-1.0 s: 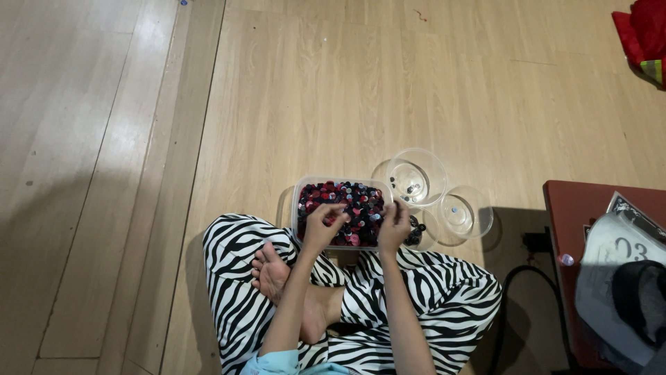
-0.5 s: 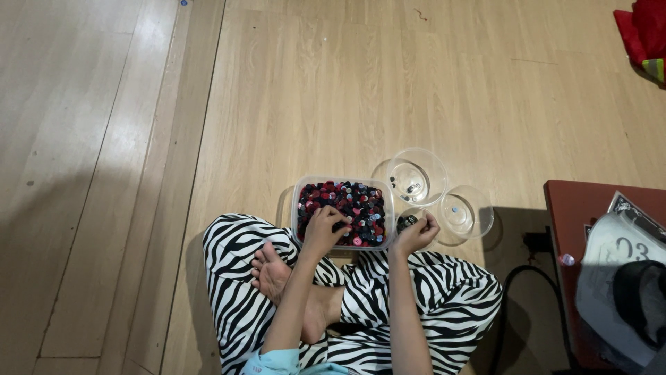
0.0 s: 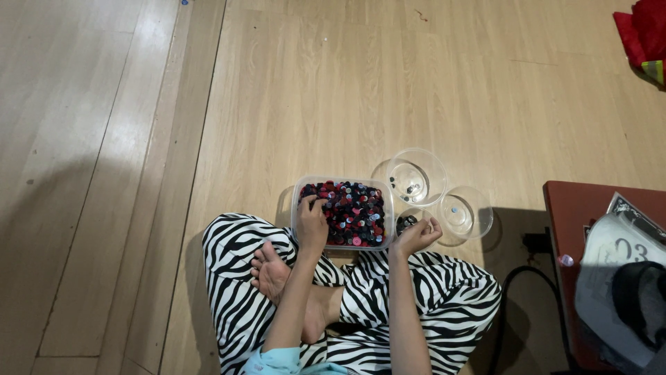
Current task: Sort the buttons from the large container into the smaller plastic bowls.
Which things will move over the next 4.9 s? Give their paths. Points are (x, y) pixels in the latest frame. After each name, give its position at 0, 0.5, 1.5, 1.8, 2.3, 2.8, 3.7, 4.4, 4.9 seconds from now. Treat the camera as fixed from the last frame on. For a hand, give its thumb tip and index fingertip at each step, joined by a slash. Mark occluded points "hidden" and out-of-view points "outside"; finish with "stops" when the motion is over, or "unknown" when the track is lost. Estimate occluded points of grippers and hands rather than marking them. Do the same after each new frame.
left hand: (318, 212)/(325, 205) (352, 236)/(345, 231) (320, 213)/(321, 200) (325, 217)/(323, 204) (342, 211)/(337, 210) (342, 206)/(342, 209) (343, 224)/(323, 203) (328, 215)/(331, 212) (343, 222)/(339, 214)
right hand: (425, 220)/(431, 221) (415, 217)/(424, 214) (404, 207)/(404, 206) (417, 216)/(424, 215) (377, 206)/(378, 201) (351, 210)/(353, 205) (410, 220)/(423, 216) (405, 216)/(413, 210) (375, 215)/(379, 210)

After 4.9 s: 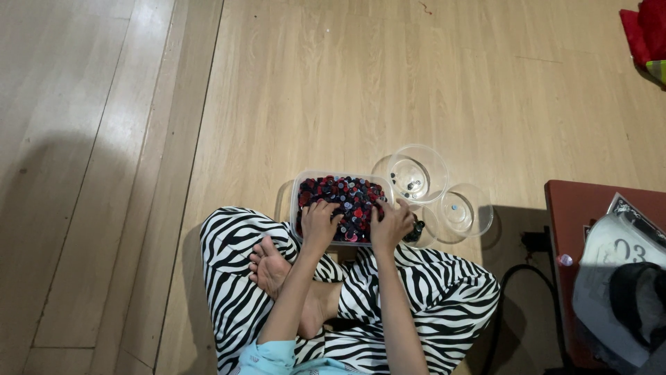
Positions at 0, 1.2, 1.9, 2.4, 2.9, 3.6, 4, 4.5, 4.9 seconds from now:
small blue-gray button: hidden hidden hidden hidden hidden (380, 197) (379, 196) (403, 197) (408, 194)
left hand: (343, 214)/(339, 207) (336, 210)/(335, 198) (341, 213)/(329, 184) (358, 219)/(356, 220) (323, 208)/(326, 196) (331, 206)/(335, 201) (341, 204)/(347, 197) (328, 199)/(329, 184) (333, 200)/(336, 195)
right hand: (375, 209)/(379, 203) (397, 201)/(392, 203) (405, 208)/(415, 201) (393, 203)/(395, 199) (376, 202)/(375, 191) (378, 198)/(380, 197) (378, 197)/(381, 190) (397, 199)/(397, 196) (425, 213)/(448, 209)

